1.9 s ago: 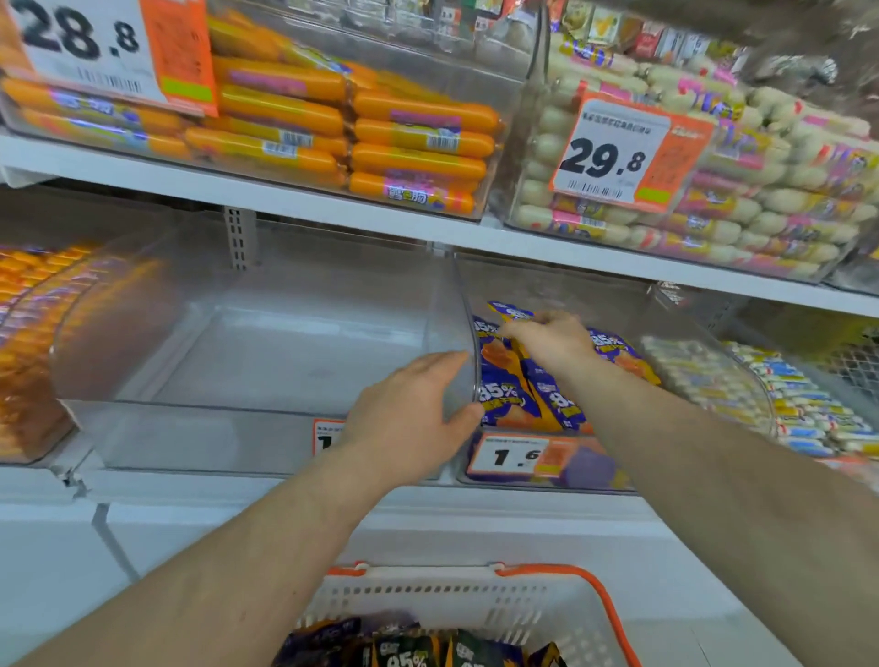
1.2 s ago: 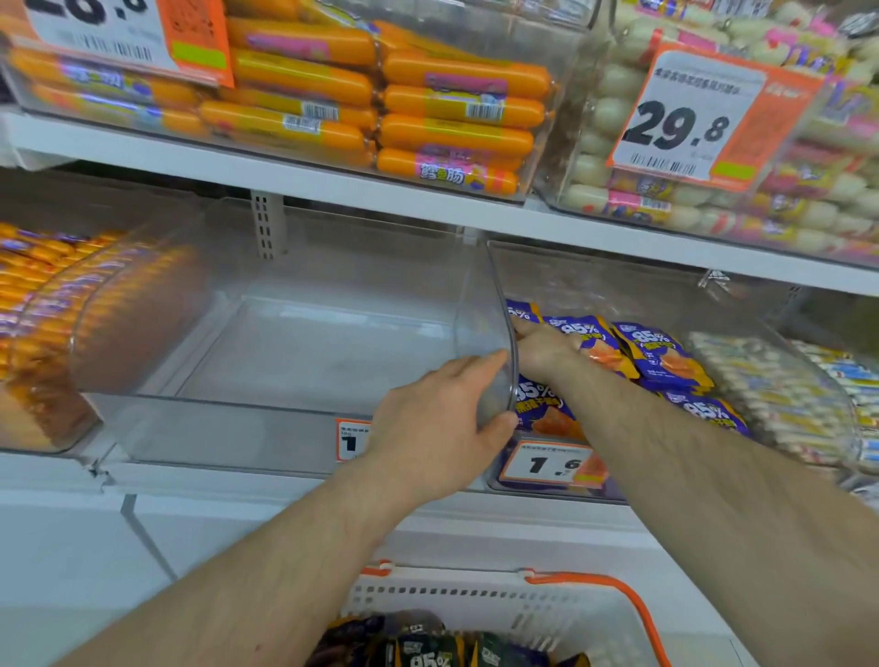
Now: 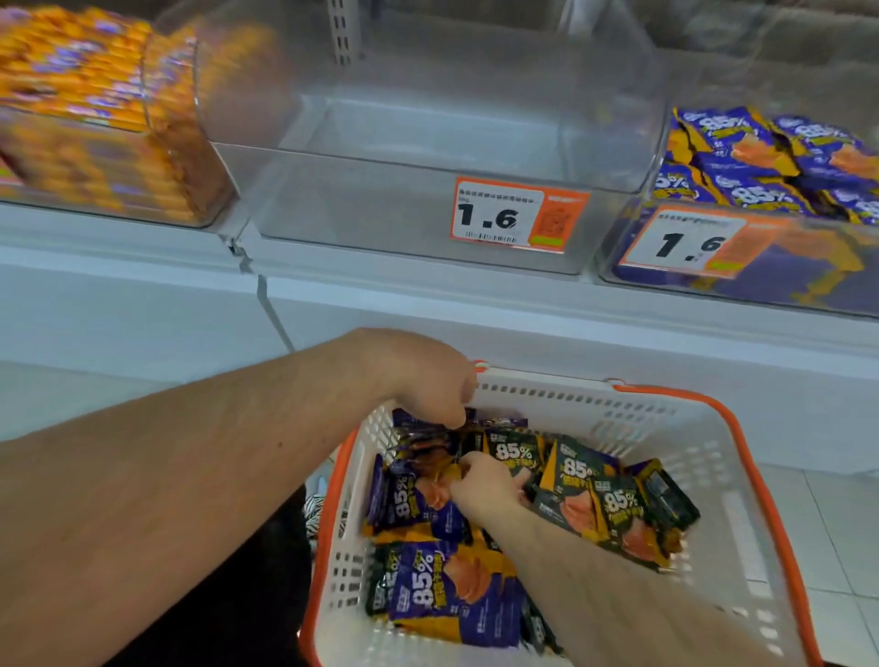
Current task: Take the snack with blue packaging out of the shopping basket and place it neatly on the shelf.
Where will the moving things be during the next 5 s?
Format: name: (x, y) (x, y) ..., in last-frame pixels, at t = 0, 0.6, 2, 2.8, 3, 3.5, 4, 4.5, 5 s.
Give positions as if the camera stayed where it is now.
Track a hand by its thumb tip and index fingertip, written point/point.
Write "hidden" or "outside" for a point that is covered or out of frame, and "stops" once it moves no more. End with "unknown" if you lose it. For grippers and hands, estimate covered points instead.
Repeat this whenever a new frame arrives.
blue snack packet: hidden (502, 461) (806, 93) (715, 135) (714, 133) (740, 133) stops
blue snack packet: hidden hidden hidden hidden hidden hidden hidden (498, 414) (599, 431)
left hand: (464, 411)/(453, 400) (469, 412)/(455, 403) (682, 164)/(696, 94) (689, 143)/(708, 53) (687, 148)/(707, 59) (653, 219)/(665, 219) (467, 376)/(467, 375) (478, 379)/(464, 368) (618, 396)/(564, 334)
right hand: (459, 476)/(456, 468) (544, 436)/(527, 416) (759, 121)/(813, 104) (713, 130)/(728, 114) (714, 129)/(729, 115) (771, 69)/(762, 106) (514, 443)/(514, 442) (552, 439)/(547, 428) (607, 405)/(615, 415)

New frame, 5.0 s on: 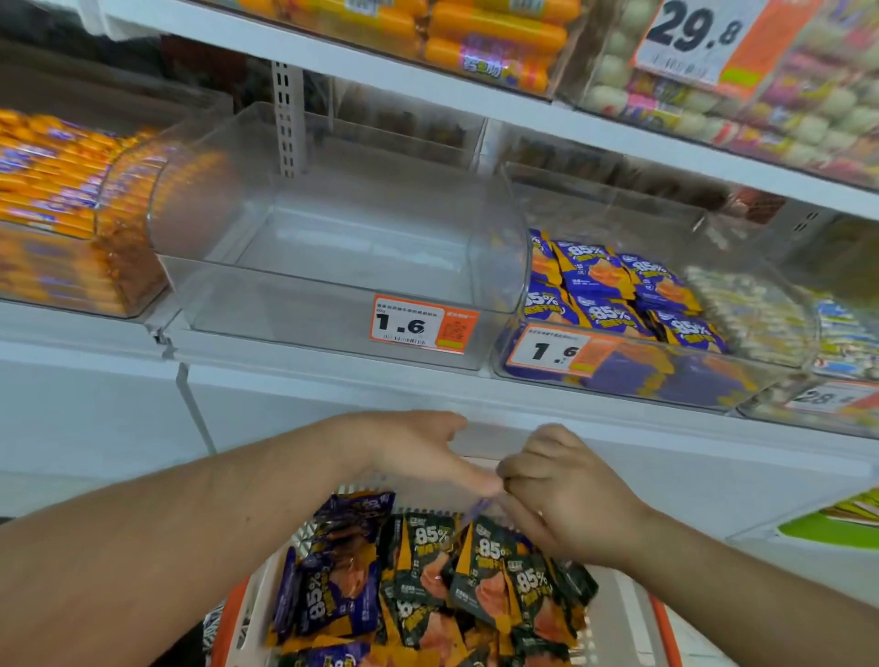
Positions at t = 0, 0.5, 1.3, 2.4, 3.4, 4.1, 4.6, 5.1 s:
blue snack packet: (494, 509) (509, 408) (686, 239) (641, 271) (663, 283) stops
blue snack packet: hidden hidden hidden hidden (352, 499) (359, 502) (453, 486) (516, 466)
left hand: (503, 476)/(467, 420) (496, 432)/(507, 412) (571, 278)/(558, 232) (550, 294)/(551, 264) (369, 459)/(357, 462) (357, 460)/(349, 463) (461, 434)/(467, 429) (495, 420)/(477, 416)
right hand: (497, 484)/(507, 493) (501, 441)/(538, 390) (661, 256)/(703, 230) (653, 262)/(654, 273) (395, 511)/(388, 510) (386, 525)/(385, 480) (524, 525)/(491, 483) (482, 489)/(523, 439)

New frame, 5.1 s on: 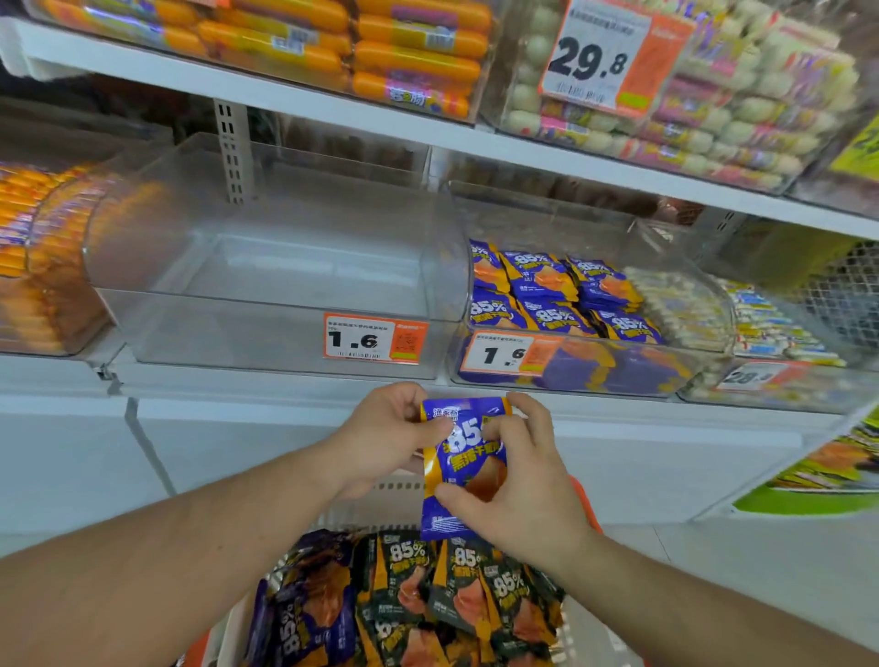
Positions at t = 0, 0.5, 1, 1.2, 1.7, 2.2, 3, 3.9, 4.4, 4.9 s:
blue snack packet: (464, 463) (568, 283) (486, 310) (485, 311) (495, 311) stops
blue snack packet: hidden hidden hidden hidden hidden (321, 548) (382, 492) (446, 430) (578, 271) (549, 303)
left hand: (451, 425)/(433, 422) (458, 333)/(462, 318) (434, 363)/(436, 332) (432, 374)/(437, 332) (418, 377)/(444, 359) (324, 488)/(343, 477) (359, 456)/(342, 435) (434, 391)/(437, 389) (486, 325)/(482, 290) (452, 388)/(466, 320)
right hand: (440, 492)/(479, 440) (530, 284)/(573, 255) (466, 302)/(486, 312) (480, 322)/(479, 302) (495, 290)/(494, 284) (358, 548)/(359, 554) (435, 543)/(399, 508) (428, 471)/(460, 416) (546, 290)/(588, 255) (529, 312)/(549, 288)

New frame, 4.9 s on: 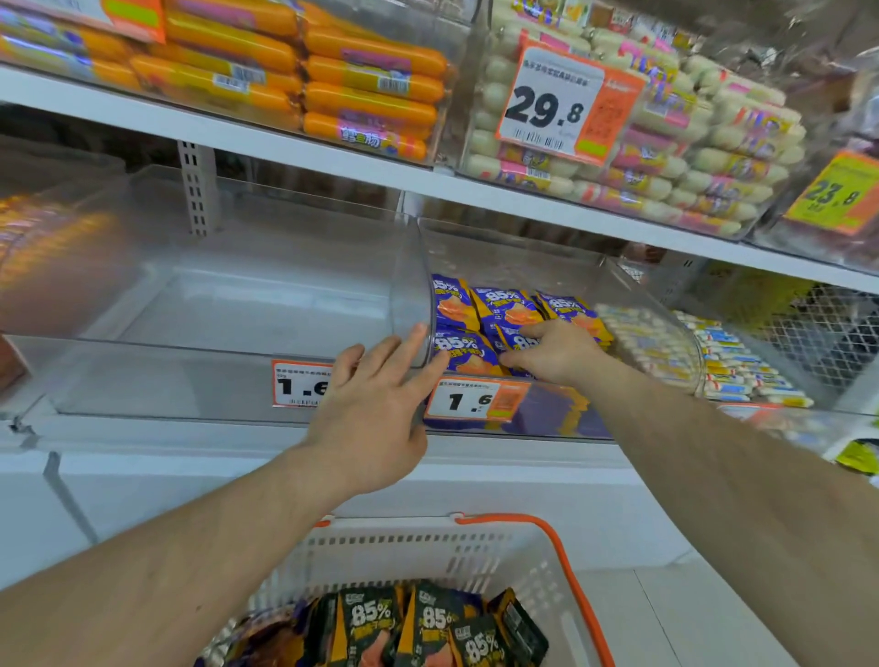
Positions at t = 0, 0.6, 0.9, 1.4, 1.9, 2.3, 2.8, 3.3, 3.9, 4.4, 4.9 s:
blue snack packet: hidden hidden hidden (260, 635) (296, 587) (391, 510) (429, 468) (587, 313) (585, 352) (589, 355) (602, 361)
left hand: (413, 439)/(430, 363) (426, 421)/(446, 338) (390, 475)/(412, 443) (280, 563)/(280, 556) (310, 538)/(308, 535) (365, 499)/(378, 512) (413, 452)/(413, 430) (507, 405)/(505, 322) (463, 459)/(483, 381) (476, 432)/(497, 358) (402, 487)/(421, 481)
right hand: (499, 353)/(519, 327) (520, 369)/(521, 362) (508, 357)/(504, 340) (292, 646)/(281, 650) (318, 584)/(305, 590) (434, 479)/(426, 496) (397, 532)/(439, 432) (560, 338)/(599, 297) (582, 370)/(601, 377) (584, 374)/(610, 377) (432, 499)/(432, 499)

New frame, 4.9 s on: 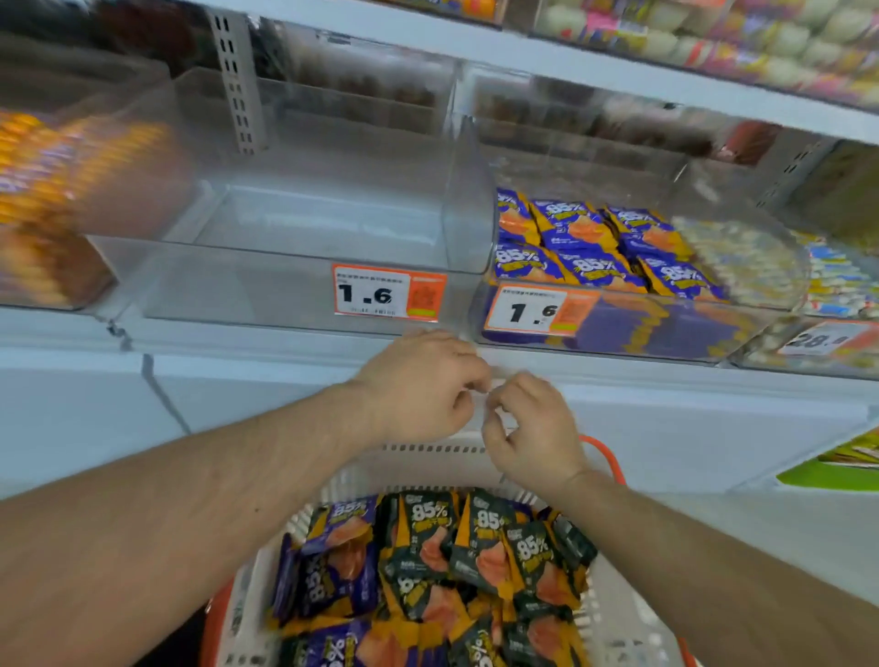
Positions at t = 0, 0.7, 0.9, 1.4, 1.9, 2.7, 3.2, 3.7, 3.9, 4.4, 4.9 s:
blue snack packet: (342, 525) (349, 521) (380, 509) (453, 431) (501, 366) (533, 176) (509, 200) (512, 208) stops
left hand: (465, 393)/(482, 389) (363, 454)/(380, 443) (363, 443)/(375, 437) (422, 401)/(431, 395) (486, 327)/(497, 318) (500, 251)/(481, 226) (499, 248)/(477, 247) (498, 246)/(488, 235) (478, 276)/(485, 277) (372, 475)/(359, 481) (372, 469)/(373, 464)
right hand: (492, 408)/(491, 409) (354, 570)/(356, 566) (395, 492)/(415, 509) (502, 407)/(504, 428) (486, 438)/(521, 365) (511, 180)/(536, 179) (490, 205)/(492, 213) (494, 189)/(493, 197) (536, 167)/(521, 193) (394, 499)/(406, 523) (379, 548)/(372, 517)

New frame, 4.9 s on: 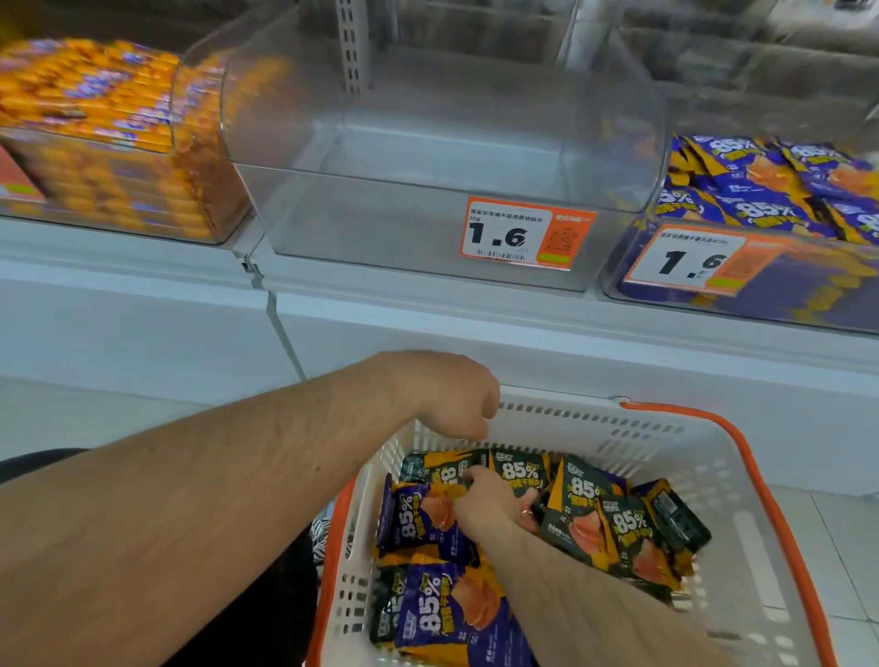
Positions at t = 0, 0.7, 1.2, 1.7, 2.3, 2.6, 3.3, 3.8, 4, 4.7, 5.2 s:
blue snack packet: (427, 517) (522, 446) (615, 382) (670, 343) outside (768, 80) (750, 128) (724, 139) stops
left hand: (484, 423)/(480, 418) (506, 384)/(484, 341) (565, 331)/(572, 322) (629, 274)/(644, 266) (677, 170)/(671, 96) (675, 167)/(672, 90) (679, 162)/(680, 71) (680, 164)/(678, 68) (681, 164)/(681, 66) stops
right hand: (473, 499)/(464, 469) (557, 412)/(552, 413) (682, 349)/(696, 329) (647, 424)/(683, 345) (839, 111)/(868, 128) (756, 88)/(777, 99) (720, 124)/(789, 125) (695, 136)/(724, 145) (695, 148)/(730, 143) (696, 143)/(731, 134) (700, 142)/(742, 136)

